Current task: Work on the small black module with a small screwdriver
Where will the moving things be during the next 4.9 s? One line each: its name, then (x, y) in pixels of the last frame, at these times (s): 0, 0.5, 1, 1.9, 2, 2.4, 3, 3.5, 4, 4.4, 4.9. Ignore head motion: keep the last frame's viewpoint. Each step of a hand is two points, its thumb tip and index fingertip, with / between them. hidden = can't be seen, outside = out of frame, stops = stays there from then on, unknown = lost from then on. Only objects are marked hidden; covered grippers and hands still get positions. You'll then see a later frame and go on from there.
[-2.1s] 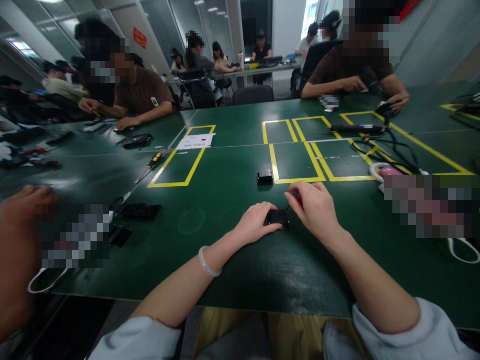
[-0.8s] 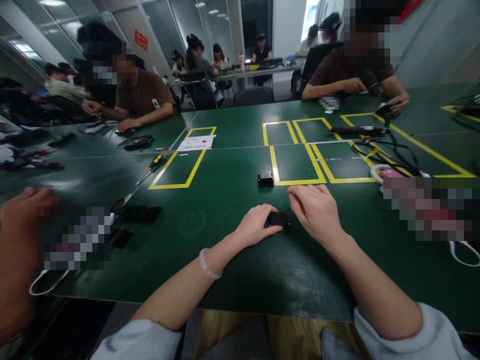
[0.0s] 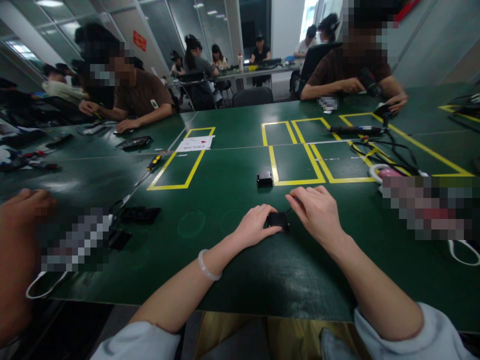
right hand: (288, 198)/(290, 200) (291, 197)/(289, 193) (290, 198)/(293, 201) (293, 198)/(288, 189) (293, 197)/(287, 188) (293, 197)/(291, 194) (295, 196)/(292, 190) (295, 196)/(291, 192) stops

